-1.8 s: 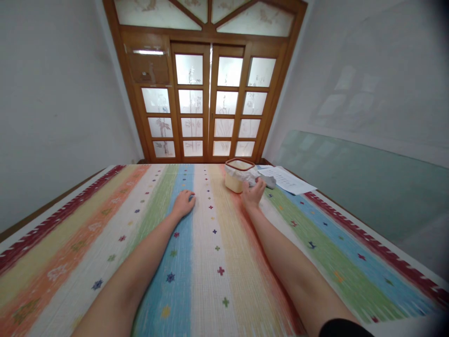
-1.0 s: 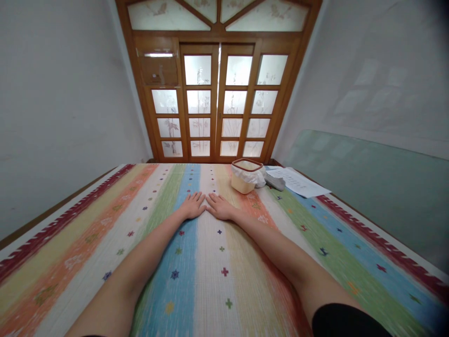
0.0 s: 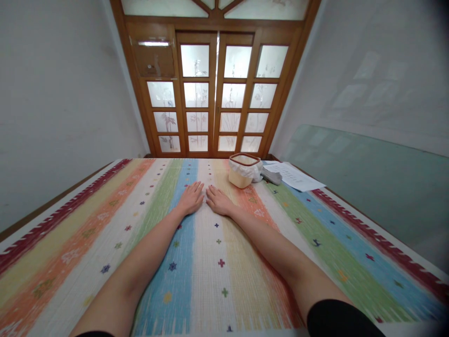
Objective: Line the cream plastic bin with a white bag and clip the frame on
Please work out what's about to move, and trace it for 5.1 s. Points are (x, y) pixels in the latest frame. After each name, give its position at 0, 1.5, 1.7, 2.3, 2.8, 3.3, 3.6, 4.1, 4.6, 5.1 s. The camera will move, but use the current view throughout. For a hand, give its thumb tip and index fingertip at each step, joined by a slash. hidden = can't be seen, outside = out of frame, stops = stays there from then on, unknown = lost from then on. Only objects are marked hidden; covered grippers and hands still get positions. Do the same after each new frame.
cream plastic bin: (241, 173) (241, 173) (241, 173) (241, 173) (238, 174) (225, 176) (220, 178) (219, 177) (205, 189) (205, 187)
brown plastic rim frame: (244, 159) (244, 159) (244, 159) (244, 159) (244, 160) (226, 162) (225, 156) (221, 162) (205, 172) (204, 172)
white plastic liner bag: (244, 168) (244, 168) (244, 168) (244, 168) (237, 168) (223, 170) (218, 172) (217, 171) (203, 184) (206, 185)
crumpled white plastic bag: (261, 169) (261, 169) (261, 169) (261, 169) (261, 169) (261, 169) (261, 169) (261, 169) (261, 169) (245, 167)
right hand: (207, 200)/(206, 190) (206, 202)/(206, 193) (206, 202)/(206, 193) (212, 193)/(209, 190) (245, 167)/(245, 165) (230, 172)/(229, 169) (227, 171)/(227, 172) (223, 177)/(225, 172) (213, 185)/(214, 181) (249, 169)/(255, 163)

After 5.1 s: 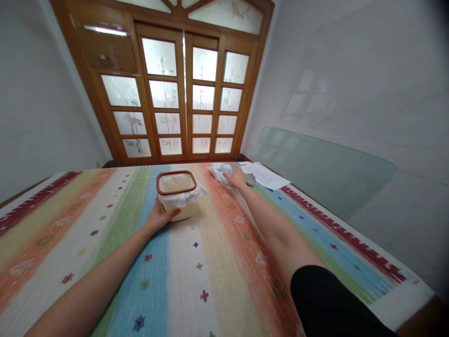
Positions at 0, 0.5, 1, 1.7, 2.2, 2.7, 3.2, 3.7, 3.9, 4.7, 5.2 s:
cream plastic bin: (178, 200) (170, 196) (163, 202) (142, 222) stops
brown plastic rim frame: (176, 183) (167, 178) (166, 182) (140, 171) (123, 188) (107, 206) stops
white plastic liner bag: (180, 196) (171, 190) (169, 190) (168, 189) (168, 189) (168, 189) (172, 188) (157, 178) (157, 181) (157, 180) (155, 186)
crumpled white plastic bag: (221, 173) (201, 186) (188, 197) (181, 208) stops
gray cloth pad: (248, 179) (228, 191) (221, 201) (214, 210) stops
left hand: (179, 208)/(172, 194) (174, 202)/(162, 188) (152, 195)/(141, 180) (130, 178)/(132, 174) unknown
right hand: (224, 174)/(230, 166) (204, 198)/(209, 189) (196, 199)/(197, 193) (204, 193)/(202, 190) (210, 200)/(207, 193) (198, 197)/(196, 190) (198, 180)/(192, 173) (167, 185)/(157, 181) (166, 192)/(158, 181) (166, 196)/(163, 186) (166, 201)/(167, 175)

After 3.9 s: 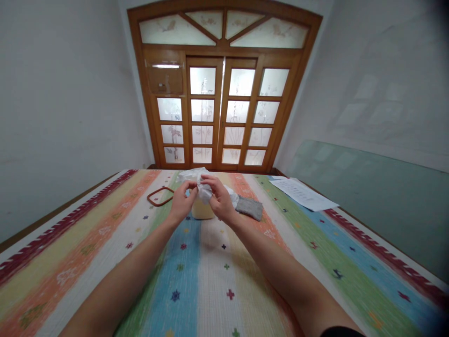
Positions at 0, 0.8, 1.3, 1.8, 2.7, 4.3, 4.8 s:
white plastic liner bag: (200, 183) (200, 182) (201, 185) (229, 219) (228, 220) (210, 198) (216, 201)
left hand: (199, 188)/(199, 186) (208, 194)/(204, 193) (200, 186)/(199, 187) (220, 233)/(213, 236) (231, 228)/(231, 219) (208, 197)/(207, 204) (223, 212)/(216, 197)
right hand: (206, 192)/(202, 182) (205, 196)/(204, 187) (203, 201)/(206, 179) unknown

